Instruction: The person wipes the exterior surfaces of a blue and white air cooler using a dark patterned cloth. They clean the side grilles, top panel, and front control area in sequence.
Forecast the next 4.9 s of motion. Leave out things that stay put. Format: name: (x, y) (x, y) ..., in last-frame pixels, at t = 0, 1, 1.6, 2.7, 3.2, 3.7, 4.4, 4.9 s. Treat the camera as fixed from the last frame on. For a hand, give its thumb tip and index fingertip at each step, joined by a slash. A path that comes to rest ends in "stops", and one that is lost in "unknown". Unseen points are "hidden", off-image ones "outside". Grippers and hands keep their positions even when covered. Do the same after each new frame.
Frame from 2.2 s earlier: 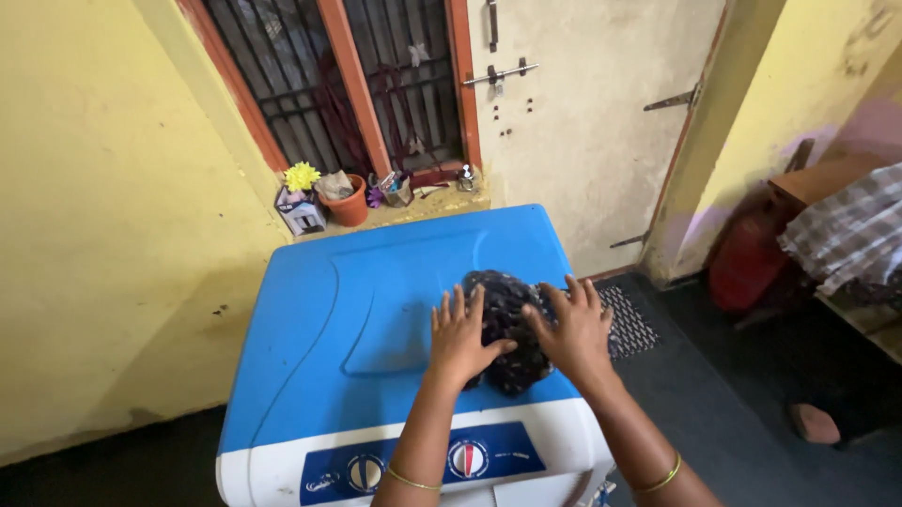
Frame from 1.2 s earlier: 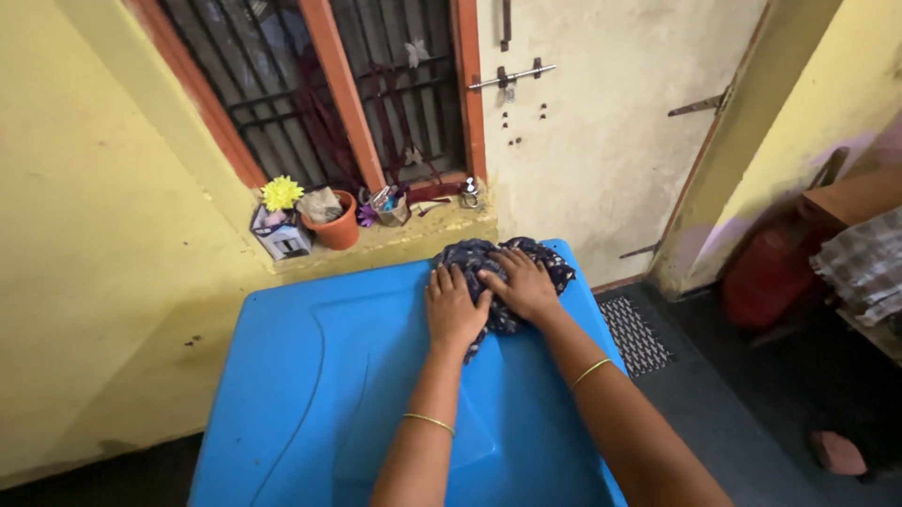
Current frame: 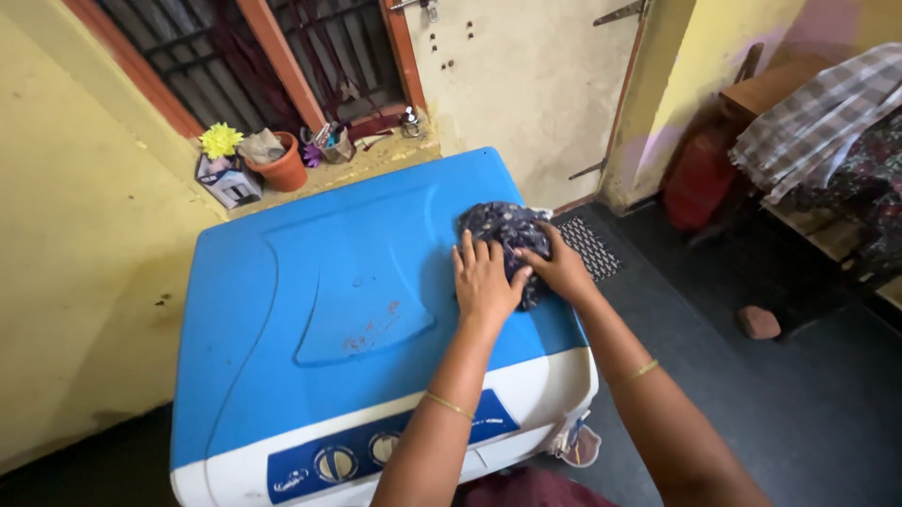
dark patterned cloth: (505, 245) (472, 286) (469, 329) (436, 206) (407, 193) (289, 238) (393, 196) (379, 196)
left hand: (529, 269)/(494, 244) (448, 322)/(420, 299) (432, 364)/(423, 325) (398, 218)/(390, 196) (366, 215)/(355, 193) (259, 271)/(238, 251) (383, 217)/(360, 193) (361, 218)/(352, 197)
right hand: (518, 253)/(539, 221) (455, 302)/(464, 265) (448, 352)/(473, 315) (416, 215)/(425, 186) (377, 208)/(391, 178) (265, 261)/(273, 225) (395, 210)/(403, 180) (379, 206)/(390, 180)

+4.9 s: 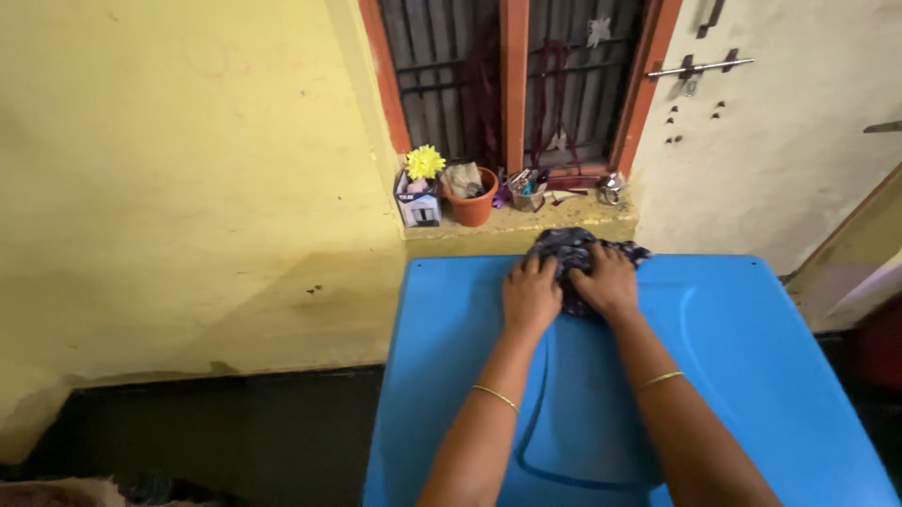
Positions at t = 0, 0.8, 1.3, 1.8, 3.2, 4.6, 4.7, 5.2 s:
dark patterned cloth: (578, 263) (414, 290) (471, 294) (519, 344) (478, 289) (428, 350) (440, 323) (462, 263)
left hand: (555, 285)/(552, 259) (407, 318)/(386, 301) (467, 333)/(446, 298) (492, 382)/(483, 343) (458, 308)/(442, 281) (432, 352)/(386, 321) (438, 320)/(394, 298) (462, 252)/(427, 242)
right hand: (572, 272)/(590, 245) (405, 301)/(405, 265) (478, 320)/(487, 280) (513, 384)/(535, 338) (459, 295)/(483, 266) (474, 348)/(497, 324) (479, 352)/(503, 326) (490, 374)/(518, 345)

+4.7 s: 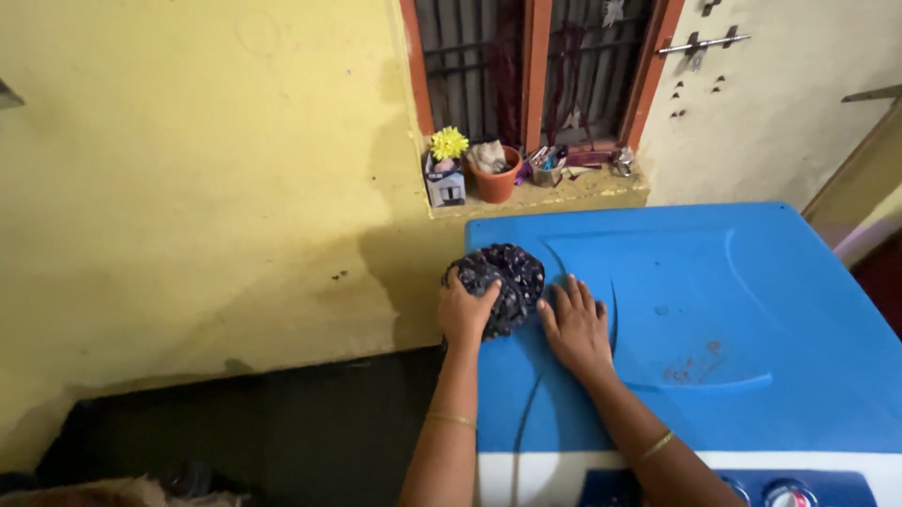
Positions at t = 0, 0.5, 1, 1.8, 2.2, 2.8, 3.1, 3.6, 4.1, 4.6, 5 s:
dark patterned cloth: (499, 287) (504, 240) (493, 255) (474, 374) (480, 360) (505, 327) (509, 329) (523, 266) (515, 346) (624, 358) (611, 306)
left hand: (498, 284)/(453, 269) (505, 230)/(469, 224) (491, 261)/(456, 253) (471, 394)/(427, 375) (472, 371)/(447, 358) (489, 339)/(460, 294) (450, 363)/(435, 352) (456, 366)/(451, 351) (439, 359)/(448, 355) (460, 363)/(443, 350) (451, 368)/(447, 353)
right hand: (542, 307)/(558, 285) (553, 327)/(574, 301) (537, 317)/(560, 293) (525, 298)/(537, 280) (457, 381)/(448, 349) (493, 301)/(495, 283) (469, 349)/(473, 305) (490, 267)/(503, 240) (478, 384)/(486, 335) (605, 373)/(604, 339) (576, 303)/(587, 283)

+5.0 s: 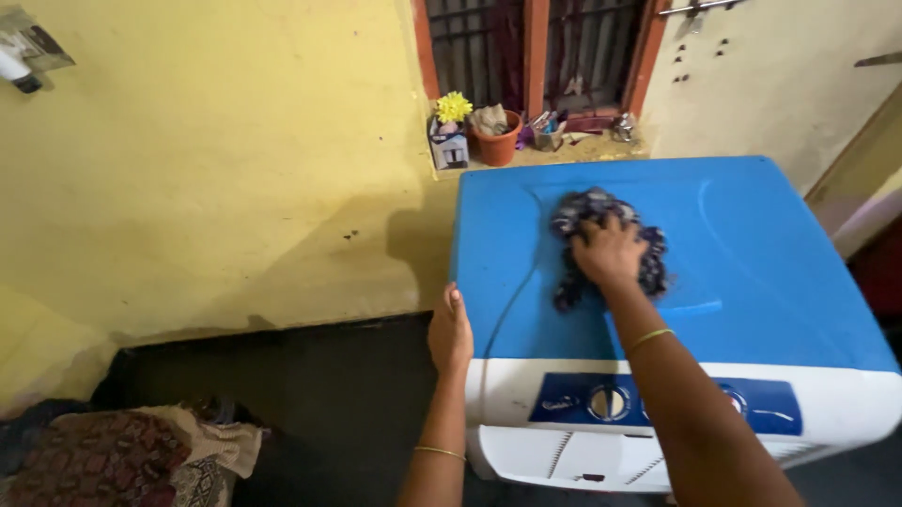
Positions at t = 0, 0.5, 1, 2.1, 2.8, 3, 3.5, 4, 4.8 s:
dark patterned cloth: (606, 245) (521, 284) (523, 330) (702, 315) (607, 232) (571, 264) (644, 207) (708, 242) (807, 306)
left hand: (455, 291)/(453, 283) (443, 294)/(442, 285) (449, 298)/(455, 286) (592, 298)/(558, 277) (589, 286)/(546, 257) (591, 284)/(540, 254) (601, 282)/(543, 255) (615, 288)/(571, 256) (708, 282)/(674, 248)
right hand: (573, 242)/(585, 224) (482, 301)/(488, 275) (486, 360)/(486, 327) (675, 308)/(685, 283) (579, 233)/(581, 215) (549, 284)/(541, 261) (624, 211)/(626, 188) (678, 245)/(691, 230) (753, 291)/(783, 291)

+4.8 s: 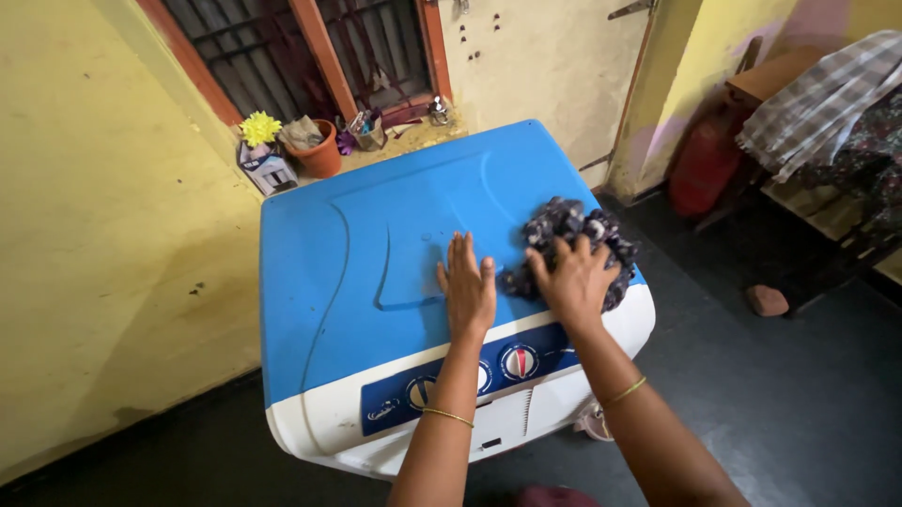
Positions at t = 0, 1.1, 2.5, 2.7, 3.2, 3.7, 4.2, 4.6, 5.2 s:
dark patterned cloth: (571, 253) (559, 290) (384, 338) (341, 320) (322, 324) (337, 363) (341, 289) (333, 365) (360, 267)
left hand: (489, 259)/(464, 234) (401, 311)/(373, 294) (275, 362)/(276, 361) (270, 370)/(285, 365) (252, 397)/(255, 368) (256, 397)/(283, 356) (258, 388)/(270, 359) (249, 397)/(269, 361) (268, 375)/(270, 357)
right hand: (530, 254)/(554, 245) (522, 298)/(536, 281) (371, 367)/(362, 346) (317, 343)/(308, 322) (278, 357)/(283, 330) (294, 395)/(294, 372) (296, 303)/(314, 282) (289, 398)/(301, 381) (318, 271)/(333, 258)

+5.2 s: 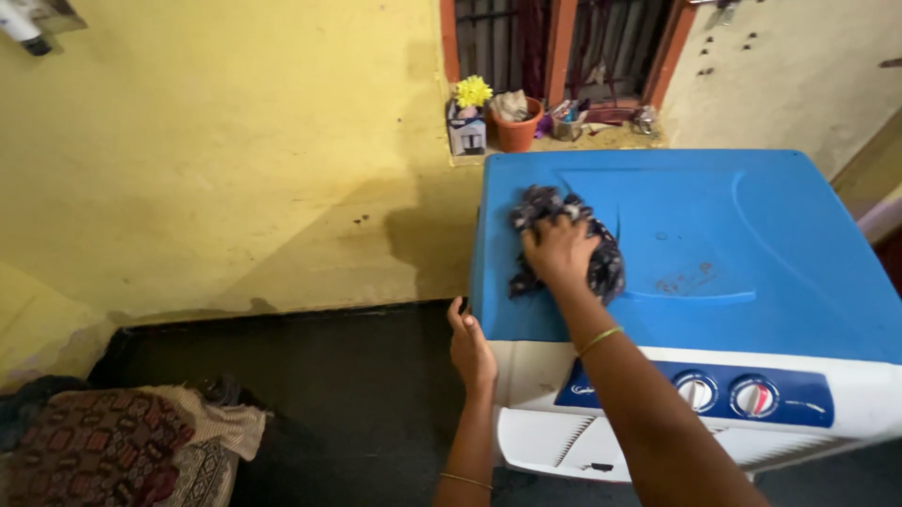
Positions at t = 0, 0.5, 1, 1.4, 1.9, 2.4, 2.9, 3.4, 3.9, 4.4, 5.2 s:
dark patterned cloth: (567, 245) (554, 306) (612, 288) (623, 220) (665, 218) (693, 285) (713, 238) (736, 173) (786, 183) (845, 263) (741, 332)
left hand: (466, 314)/(458, 297) (478, 310)/(459, 295) (582, 288)/(551, 264) (595, 285)/(558, 261) (601, 282)/(557, 263) (615, 278)/(581, 263) (709, 279)/(665, 248) (724, 294)/(670, 256) (719, 290)/(664, 255) (719, 297)/(671, 257) (726, 285)/(713, 261)
right hand: (527, 235)/(541, 228) (517, 339)/(518, 312) (577, 299)/(580, 286) (601, 217)/(603, 201) (638, 214)/(651, 205) (662, 294)/(672, 272) (687, 241)/(691, 226) (711, 166)/(725, 154) (761, 171)/(785, 164) (819, 248)/(850, 236) (695, 339)/(707, 320)

